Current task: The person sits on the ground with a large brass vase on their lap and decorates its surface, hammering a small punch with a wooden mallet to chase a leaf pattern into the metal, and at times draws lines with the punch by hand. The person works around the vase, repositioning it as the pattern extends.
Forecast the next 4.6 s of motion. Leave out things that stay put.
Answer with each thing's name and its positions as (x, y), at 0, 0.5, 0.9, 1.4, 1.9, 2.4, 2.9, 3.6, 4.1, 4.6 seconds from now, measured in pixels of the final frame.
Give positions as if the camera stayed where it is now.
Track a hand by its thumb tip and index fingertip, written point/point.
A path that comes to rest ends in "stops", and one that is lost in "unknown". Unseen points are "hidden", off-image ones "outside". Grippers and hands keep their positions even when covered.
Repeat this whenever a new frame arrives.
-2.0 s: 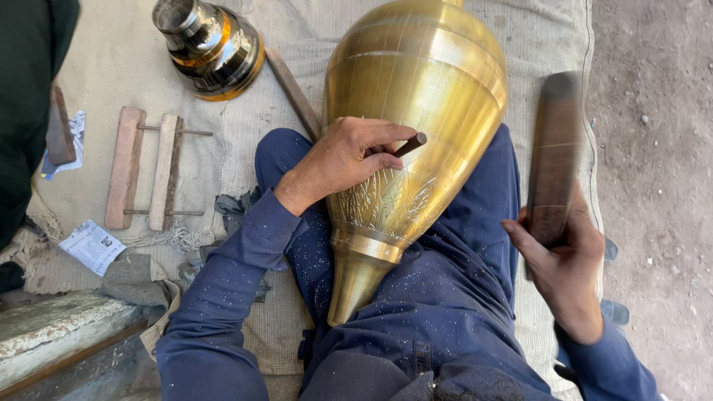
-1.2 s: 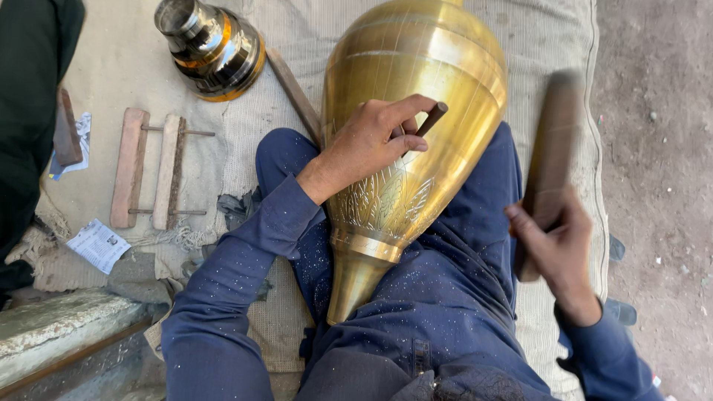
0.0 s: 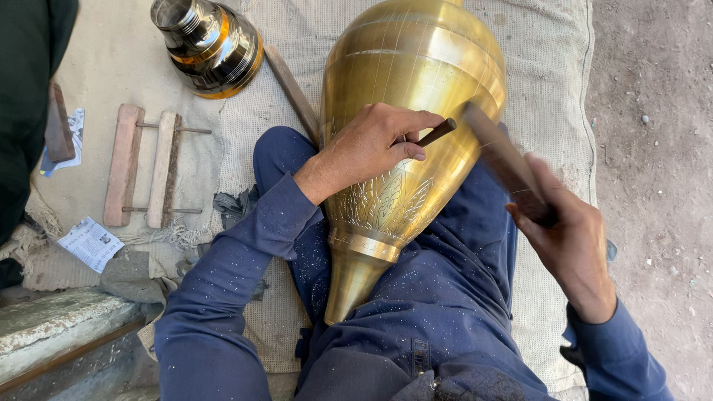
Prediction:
small metal punch: (431, 136) (431, 137) (431, 140) (430, 142) (428, 143) (427, 146) (423, 146) (418, 150) (414, 152) (411, 151)
dark wooden mallet stick: (519, 178) (535, 169) (519, 181) (536, 174) (539, 174) (513, 187) (523, 182) (545, 179) (515, 189) (508, 190)
left hand: (425, 155)/(445, 120) (426, 159)/(446, 121) (426, 158)/(447, 123) (425, 164)/(444, 126) (420, 165)/(437, 129) (418, 168)/(437, 130) (416, 168)/(432, 130) (412, 171)/(428, 133) (409, 173)/(426, 137) (405, 174)/(420, 137)
right hand: (511, 211)/(548, 155) (515, 212)/(546, 162) (508, 221)/(539, 164) (506, 223)/(548, 162) (505, 223)/(551, 161) (504, 231)/(535, 171) (502, 230)/(543, 166) (504, 229)/(541, 167) (501, 231)/(549, 166) (505, 232)/(528, 176)

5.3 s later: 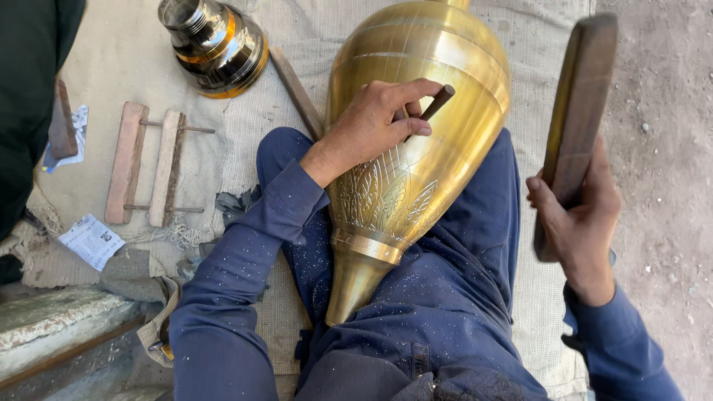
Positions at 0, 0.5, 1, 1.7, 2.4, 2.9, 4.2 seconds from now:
small metal punch: (431, 109) (438, 112) (436, 115) (436, 117) (431, 123) (427, 126) (422, 132)
dark wooden mallet stick: (573, 139) (539, 150) (529, 156) (547, 150) (557, 151) (515, 164) (509, 170)
left hand: (431, 127)/(445, 87) (431, 137)/(448, 98) (431, 137)/(449, 100) (427, 142)/(446, 103) (426, 144)/(444, 106) (421, 148)/(440, 110) (417, 155)/(434, 118)
right hand: (528, 186)/(565, 133) (527, 189)/(567, 119) (522, 203)/(552, 137) (515, 204)/(555, 143) (512, 201)/(549, 140) (509, 204)/(546, 141) (504, 207)/(535, 148)

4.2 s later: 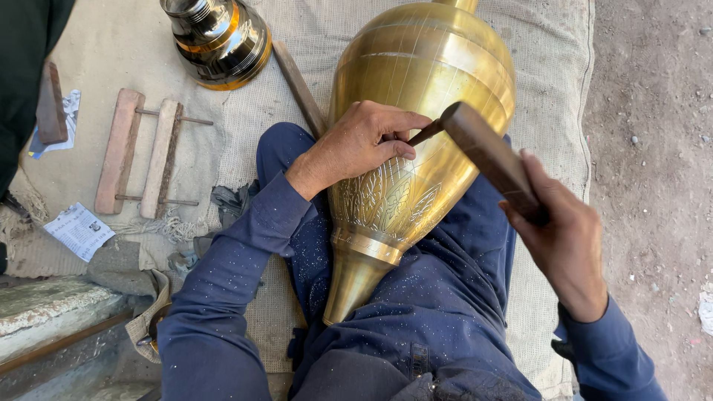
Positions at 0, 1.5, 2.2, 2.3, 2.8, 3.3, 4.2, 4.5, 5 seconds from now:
small metal punch: (423, 134) (416, 142) (366, 162) (364, 161) (378, 154) (416, 154) (425, 171) (417, 159) (374, 153)
dark wooden mallet stick: (507, 176) (509, 181) (531, 156) (490, 130) (518, 122) (541, 193) (516, 198) (545, 168) (545, 172)
left hand: (417, 156)/(436, 121) (408, 164)/(423, 130) (383, 168)/(363, 144) (383, 165)/(364, 145) (394, 164)/(379, 136) (416, 177)/(424, 137) (418, 183)/(442, 158) (417, 180)/(431, 146) (393, 161)/(372, 139)
right hand: (500, 212)/(533, 155) (503, 213)/(539, 155) (493, 174)/(475, 123) (474, 167)/(456, 98) (502, 160)/(465, 109) (526, 217)/(541, 144) (495, 229)/(533, 181) (504, 214)/(529, 168) (504, 180)/(497, 127)

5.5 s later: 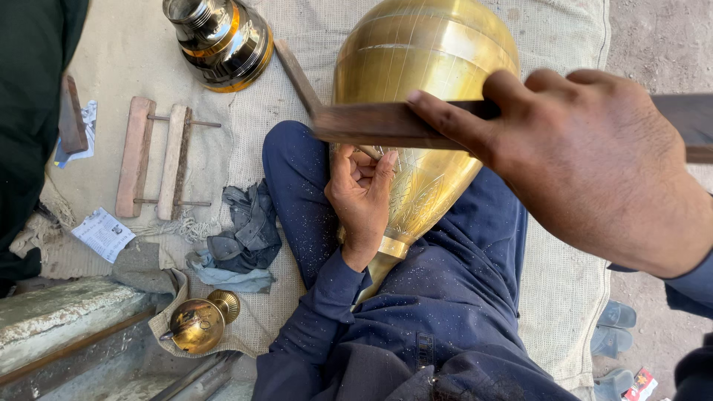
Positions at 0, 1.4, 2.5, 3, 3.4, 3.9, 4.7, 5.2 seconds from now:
small metal punch: (372, 153) (433, 156) (378, 148) (381, 141) (407, 138) (436, 147) (421, 136) (382, 139)
dark wooden mallet stick: (529, 126) (527, 192) (549, 129) (536, 120) (554, 150) (520, 188) (553, 134) (553, 150)
left hand: (392, 154)/(369, 139) (425, 170)/(449, 142) (397, 153)/(373, 129) (398, 151)/(375, 122) (418, 152)/(408, 114) (430, 162)/(451, 127) (419, 156)/(424, 119) (399, 146)/(376, 121)
right hand: (499, 134)/(419, 89) (507, 223)/(543, 185) (506, 149)/(482, 87) (511, 144)/(464, 86) (528, 177)/(525, 105) (514, 211)/(565, 167) (516, 191)/(544, 122) (507, 158)/(499, 104)

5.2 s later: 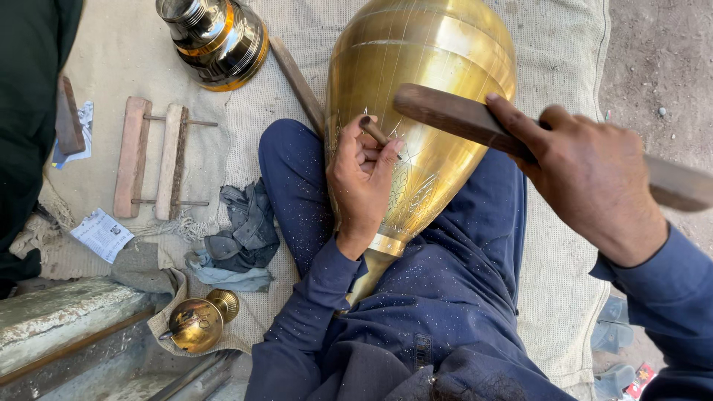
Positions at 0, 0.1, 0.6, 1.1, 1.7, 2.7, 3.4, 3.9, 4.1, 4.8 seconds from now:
small metal punch: (379, 136) (378, 138) (385, 131) (428, 127) (442, 141) (352, 138) (355, 149) (371, 143) (387, 146) (413, 156)
dark wooden mallet stick: (551, 146) (540, 127) (539, 118) (556, 139) (572, 170) (524, 184) (432, 87) (536, 106) (539, 146) (520, 181)
left hand: (396, 143)/(373, 118) (397, 145)/(375, 120) (403, 140)/(381, 114) (429, 149)/(436, 106) (433, 158)/(459, 128) (369, 142)/(351, 127) (371, 150)/(344, 134) (385, 150)/(362, 120) (395, 156)/(387, 123) (408, 171)/(427, 140)
right hand: (506, 154)/(497, 99) (500, 144)/(486, 83) (508, 131)/(467, 75) (532, 189)/(550, 111) (516, 198)/(553, 173) (499, 193)/(501, 136) (431, 114)/(383, 61) (466, 124)/(424, 81) (485, 172)/(466, 107) (501, 205)/(548, 151)

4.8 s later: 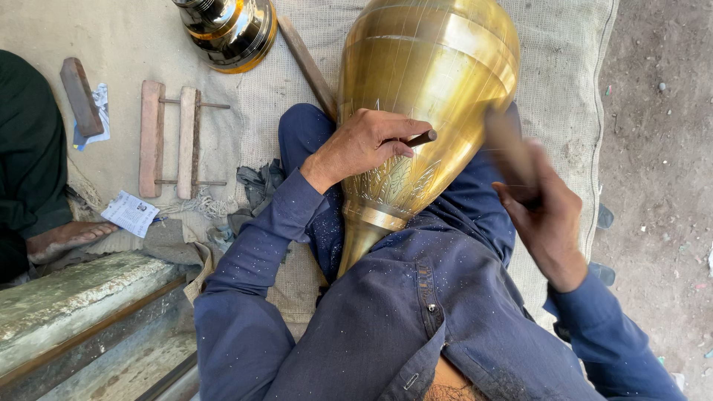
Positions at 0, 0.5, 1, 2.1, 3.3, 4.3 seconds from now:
small metal punch: (418, 140) (366, 124) (365, 126) (415, 126) (369, 117) (410, 111)
dark wooden mallet stick: (516, 165) (517, 153) (434, 70) (511, 143) (511, 82) (515, 139)
left hand: (412, 154)/(432, 126) (379, 125)/(359, 106) (381, 128)/(355, 112) (411, 144)/(425, 109) (384, 120)/(365, 100) (410, 132)/(416, 92)
right hand: (497, 186)/(543, 138) (493, 166)/(490, 115) (428, 94)/(391, 41) (496, 179)/(529, 115) (461, 101)/(438, 58) (500, 168)/(505, 104)

